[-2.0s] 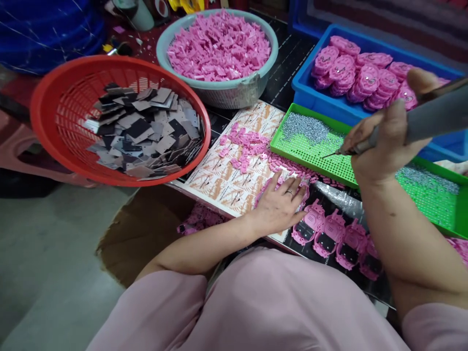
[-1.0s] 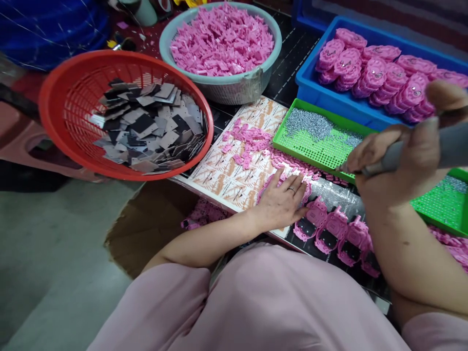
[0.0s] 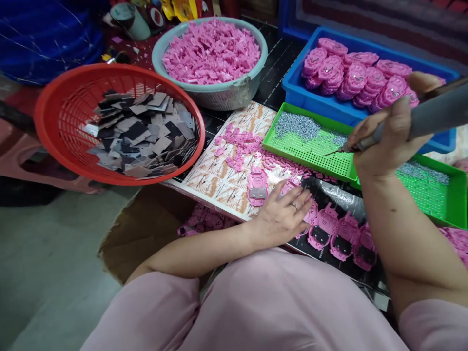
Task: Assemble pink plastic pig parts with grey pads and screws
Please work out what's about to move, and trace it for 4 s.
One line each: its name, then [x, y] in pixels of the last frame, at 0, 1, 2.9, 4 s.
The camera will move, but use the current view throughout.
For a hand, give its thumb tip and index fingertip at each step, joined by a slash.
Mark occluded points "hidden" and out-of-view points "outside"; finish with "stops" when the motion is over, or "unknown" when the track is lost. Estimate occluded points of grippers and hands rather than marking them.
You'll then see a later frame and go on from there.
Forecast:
grey electric screwdriver: [420, 119] [403, 128] [399, 133] hidden
pink pig shell with black pad: [305, 218] [304, 194] [303, 193] hidden
left hand: [311, 223]/[310, 199] [315, 213]/[315, 192] [315, 211]/[314, 192] [320, 222]/[320, 198]
right hand: [409, 97]/[405, 92] [404, 95]/[393, 100] [417, 96]/[392, 109] unknown

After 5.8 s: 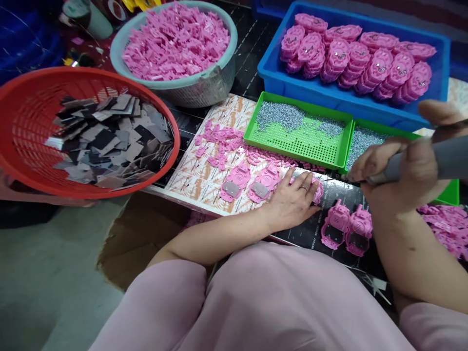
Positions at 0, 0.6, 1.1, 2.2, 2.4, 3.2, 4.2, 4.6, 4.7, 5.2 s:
grey electric screwdriver: [424, 164] [407, 166] [405, 98] hidden hidden [418, 173] hidden hidden hidden outside
pink pig shell with black pad: [310, 190] [309, 191] [310, 190] [311, 195] [311, 197] [309, 196] [288, 193] stops
pink pig shell with black pad: [336, 225] [336, 225] [336, 225] [336, 225] [336, 225] [336, 225] [336, 225] [334, 211] [332, 210] [317, 194]
pink pig shell with black pad: [359, 231] [359, 231] [359, 231] [359, 231] [359, 231] [359, 231] [359, 231] [357, 230] [354, 228] [338, 212]
left hand: [320, 207]/[317, 182] [319, 206]/[317, 183] [319, 207]/[316, 182] [321, 199]/[309, 182] [316, 187]/[311, 177] [315, 195]/[314, 183] [308, 219]/[310, 194] [363, 256]/[374, 228] [359, 251]/[369, 224] [345, 235]/[353, 203]
right hand: [410, 146]/[419, 120] [350, 170]/[365, 145] [382, 80]/[394, 66] unknown

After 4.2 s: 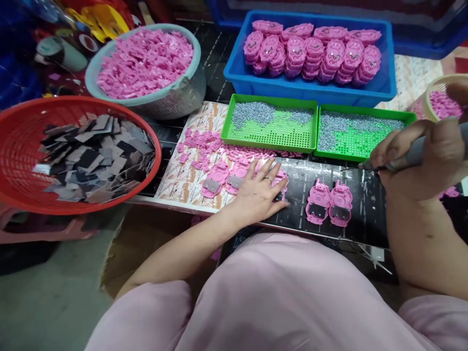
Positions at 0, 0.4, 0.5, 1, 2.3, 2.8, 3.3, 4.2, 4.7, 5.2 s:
grey electric screwdriver: hidden hidden hidden [402, 78] hidden [338, 134] [348, 72] [349, 110] [350, 137] [383, 82]
pink pig shell with black pad: [318, 202] [319, 193] [317, 192] [299, 180] [299, 188] [299, 190] [298, 188] [299, 188] [300, 188] hidden
pink pig shell with black pad: [340, 205] [341, 206] [339, 205] [319, 192] [317, 188] stops
left hand: [292, 203]/[291, 179] [350, 228]/[356, 201] [345, 225]/[351, 199] [328, 211]/[331, 181] [303, 193]/[302, 174] [304, 194]/[302, 176] [303, 196]/[301, 175] [303, 194]/[300, 176] [304, 193]/[300, 176] [312, 191]/[308, 171]

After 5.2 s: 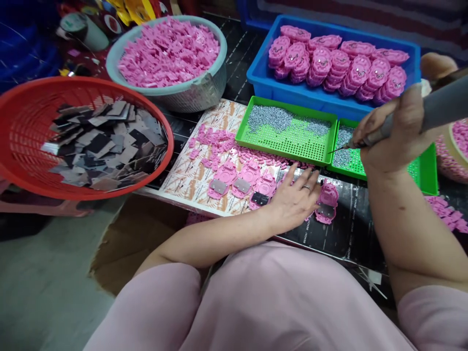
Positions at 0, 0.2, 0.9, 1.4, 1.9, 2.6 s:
grey electric screwdriver: [424, 112] [409, 103] [380, 92] [400, 95] [423, 171] [425, 122]
left hand: [321, 206]/[319, 184] [334, 207]/[332, 186] [334, 209]/[331, 185] [332, 209]/[332, 187] [334, 221]/[332, 187] [333, 220]/[332, 186]
right hand: [413, 81]/[421, 63] [394, 82]/[400, 65] [358, 78]/[366, 74] [396, 65]/[390, 79] [407, 159]/[397, 160] [430, 86]/[423, 92]

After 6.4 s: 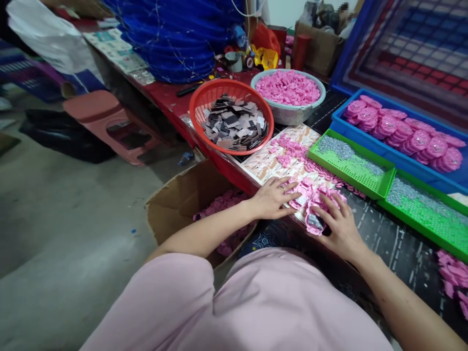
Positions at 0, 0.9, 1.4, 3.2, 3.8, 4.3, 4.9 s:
left hand: [295, 211]/[300, 194] [288, 180]/[296, 171] [292, 161]/[296, 153] [282, 164]/[288, 161] [393, 138]/[403, 133] [411, 161]/[429, 144] [410, 159]/[426, 141]
right hand: [312, 228]/[313, 206] [306, 227]/[301, 220] [400, 182]/[394, 179] unknown

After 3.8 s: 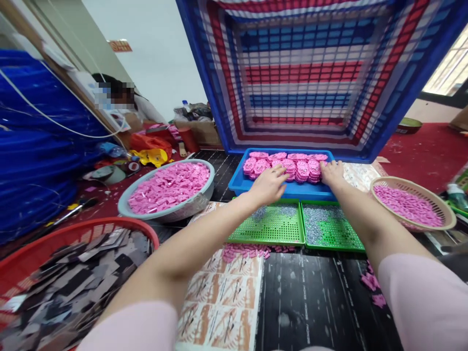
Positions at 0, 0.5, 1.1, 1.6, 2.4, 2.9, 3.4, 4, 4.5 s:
stack of pink pig faces: [316, 171] hidden hidden hidden [333, 160] [311, 295] [318, 323] [338, 304] [356, 307]
pink pig face piece: hidden hidden hidden hidden hidden hidden hidden [316, 322] [302, 300]
left hand: [285, 187]/[290, 178] [317, 182]/[317, 164] [316, 180]/[315, 163] [317, 180]/[316, 161] [322, 177]/[315, 157] [275, 259]/[280, 248] [288, 327]/[290, 293] [303, 338]/[300, 287] [299, 322]/[297, 281]

